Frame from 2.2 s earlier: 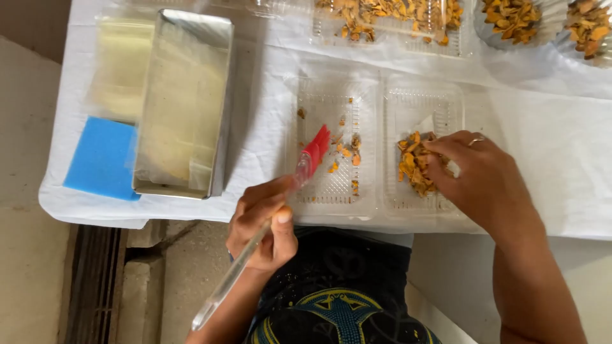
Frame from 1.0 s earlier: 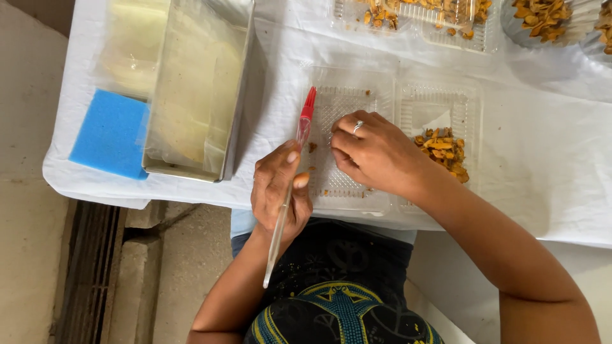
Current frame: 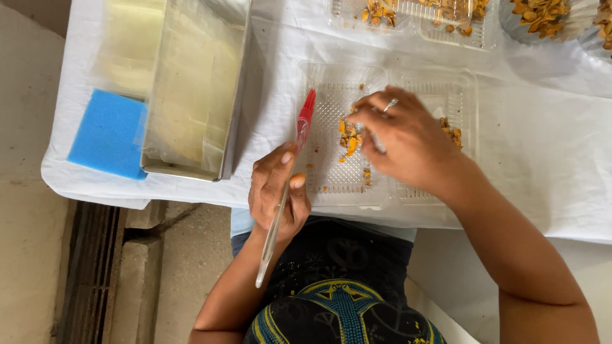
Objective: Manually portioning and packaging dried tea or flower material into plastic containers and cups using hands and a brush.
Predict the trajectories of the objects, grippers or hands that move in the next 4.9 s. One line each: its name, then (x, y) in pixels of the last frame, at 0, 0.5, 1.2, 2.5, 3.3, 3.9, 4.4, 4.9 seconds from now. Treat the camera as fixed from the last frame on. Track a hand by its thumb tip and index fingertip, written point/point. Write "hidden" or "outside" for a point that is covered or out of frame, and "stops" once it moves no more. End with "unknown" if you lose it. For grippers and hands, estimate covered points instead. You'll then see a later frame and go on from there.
red silicone brush with clear handle: (285, 189) (287, 190) (286, 192) (285, 192) (277, 198) (308, 216) (289, 200) (293, 189)
pinch of dried orange pieces: (349, 139) (349, 139) (349, 139) hidden (345, 136) (384, 109) (447, 126) hidden
left hand: (300, 179)/(291, 154) (301, 180)/(290, 158) (303, 180)/(293, 156) (303, 180)/(292, 155) (295, 189)/(279, 162) (336, 199)/(335, 189) (310, 187)/(304, 174) (312, 179)/(309, 163)
right hand: (366, 134)/(354, 125) (375, 148)/(356, 122) (373, 166)/(376, 145) (329, 157)/(328, 133) (348, 143)/(341, 133) (389, 121)/(386, 107) (454, 151)/(449, 128) (439, 124)/(433, 98)

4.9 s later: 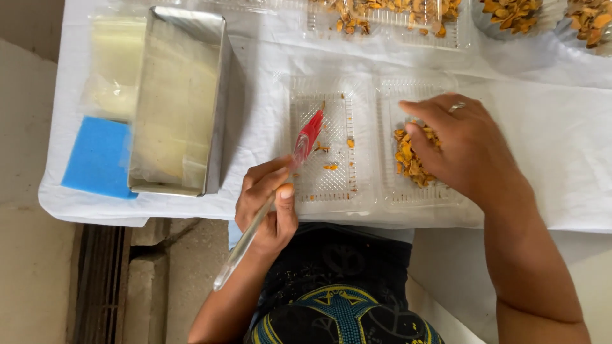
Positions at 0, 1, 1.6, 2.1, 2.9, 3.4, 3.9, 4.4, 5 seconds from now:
red silicone brush with clear handle: (269, 201) (271, 204) (270, 203) (269, 205) (263, 204) (256, 207) (256, 208) (253, 208) (274, 233)
pinch of dried orange pieces: (327, 158) (327, 158) (327, 158) (327, 158) (327, 158) (327, 158) (325, 157) (322, 155) (378, 122)
left hand: (287, 190)/(283, 175) (286, 190)/(285, 170) (287, 189)/(284, 170) (285, 189)/(280, 172) (278, 190)/(272, 171) (266, 197)/(257, 178) (267, 198)/(253, 181) (263, 199)/(247, 184) (296, 226)/(282, 203)
right hand: (411, 128)/(404, 104) (345, 138)/(343, 124) (354, 121)/(338, 111) (348, 145)/(326, 138) (341, 175)/(336, 152) (322, 157)/(318, 131) (323, 164)/(313, 151) (329, 159)/(322, 157) (379, 133)/(378, 110)

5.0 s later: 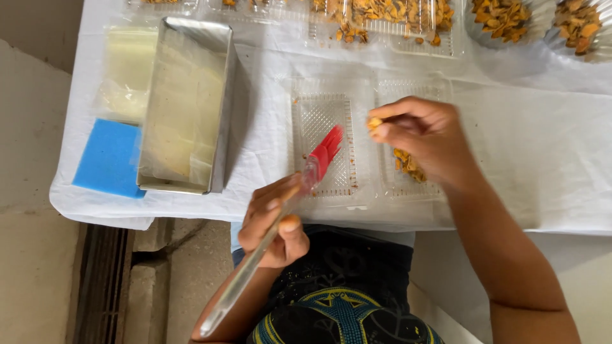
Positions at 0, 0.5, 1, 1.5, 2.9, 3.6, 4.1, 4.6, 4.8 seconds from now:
red silicone brush with clear handle: (275, 227) (260, 218) (263, 208) (257, 217) (296, 201) (203, 221) (195, 227) (202, 224) (206, 226)
left hand: (296, 221)/(283, 198) (276, 207)/(262, 188) (278, 195)/(265, 178) (272, 207)/(258, 188) (289, 197)/(307, 177) (216, 214)/(207, 195) (213, 211)/(205, 198) (219, 204)/(212, 191) (224, 208)/(218, 195)
right hand: (376, 133)/(374, 112) (359, 154)/(357, 134) (324, 169)/(326, 168) (348, 161)/(347, 158) (403, 207)/(408, 200) (290, 121)/(286, 115) (291, 119)/(291, 111) (290, 115)/(294, 116) (315, 148)/(325, 152)

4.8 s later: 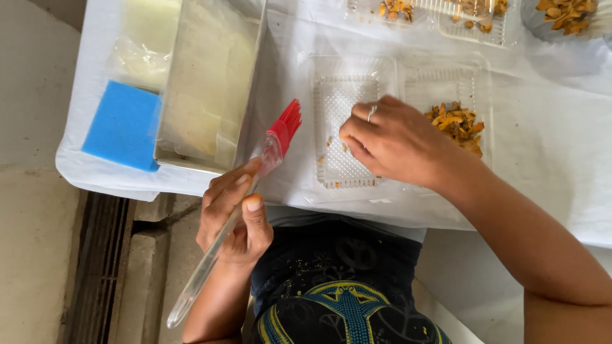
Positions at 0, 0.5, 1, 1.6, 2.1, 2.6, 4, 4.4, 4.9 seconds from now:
red silicone brush with clear handle: (236, 212) (242, 214) (236, 215) (235, 214) (233, 215) (232, 216) (356, 175) (329, 147) (311, 149)
left hand: (257, 195)/(249, 180) (263, 201)/(258, 184) (255, 197)/(248, 182) (253, 198)/(247, 182) (252, 198)/(245, 181) (250, 197)/(243, 182) (345, 166)/(383, 156) (318, 147)/(344, 120) (217, 107)/(195, 101)
right hand: (348, 136)/(357, 142) (352, 148)/(361, 151) (342, 139)/(340, 141) (335, 144)/(344, 149) (335, 146)/(337, 150) (323, 159)/(329, 151) (411, 204)/(418, 174) (388, 194)/(377, 179) (369, 205)/(361, 186)

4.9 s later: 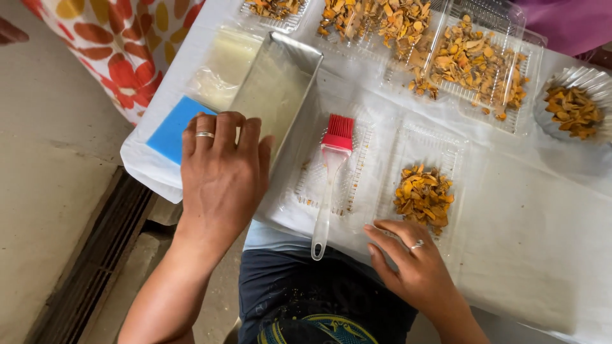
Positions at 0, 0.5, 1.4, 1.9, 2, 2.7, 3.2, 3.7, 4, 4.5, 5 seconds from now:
small clear plastic bag: hidden (318, 114) (453, 169) (459, 178) (456, 174) (457, 172) (485, 161) (461, 166) (448, 170) (450, 162) (488, 145)
handful of dried orange pieces: hidden hidden hidden hidden hidden hidden hidden (426, 173) (431, 156) (439, 140) (476, 149)
left hand: (266, 134)/(251, 126) (277, 140)/(273, 134) (422, 159)/(401, 170) (456, 188)/(423, 182) (438, 176)/(422, 170) (463, 182)/(464, 150) (413, 195)/(428, 176) (418, 174)/(425, 172) (421, 164)/(410, 169) (447, 150)/(442, 140) (472, 129)/(497, 120)
right hand: (372, 247)/(368, 228) (425, 243)/(433, 223) (412, 212)/(516, 117) (393, 199)/(462, 139) (395, 186)/(465, 135) (413, 178)/(470, 134) (466, 187)/(488, 129) (458, 192)/(468, 136) (436, 191)/(451, 137) (423, 185)/(460, 127) (454, 178)/(492, 121)

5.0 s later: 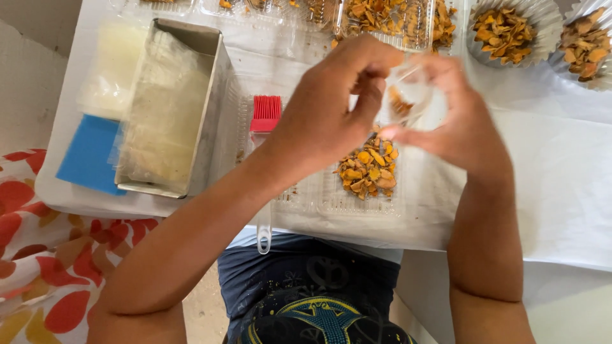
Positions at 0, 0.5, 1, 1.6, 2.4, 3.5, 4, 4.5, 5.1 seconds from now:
small clear plastic bag: (404, 96) (408, 94) (407, 109) (389, 116) (383, 129) (383, 120) (379, 126) (399, 115) (430, 98)
handful of dried orange pieces: hidden hidden (365, 129) (367, 103) (371, 113) (371, 117) hidden hidden hidden
left hand: (377, 83)/(397, 67) (344, 160)/(364, 144) (368, 139)/(370, 127) (378, 87)/(375, 104) (344, 118)/(361, 98) (341, 106)/(381, 89) (370, 117)/(360, 119) (404, 105)/(385, 93) (387, 166)/(383, 135)
right hand: (385, 137)/(408, 67) (386, 128)/(421, 54) (400, 143)/(411, 74) (373, 148)/(392, 79) (368, 162)/(374, 90) (363, 157)/(381, 81) (359, 164)/(376, 85) (377, 151)/(408, 62) (399, 132)/(445, 48)

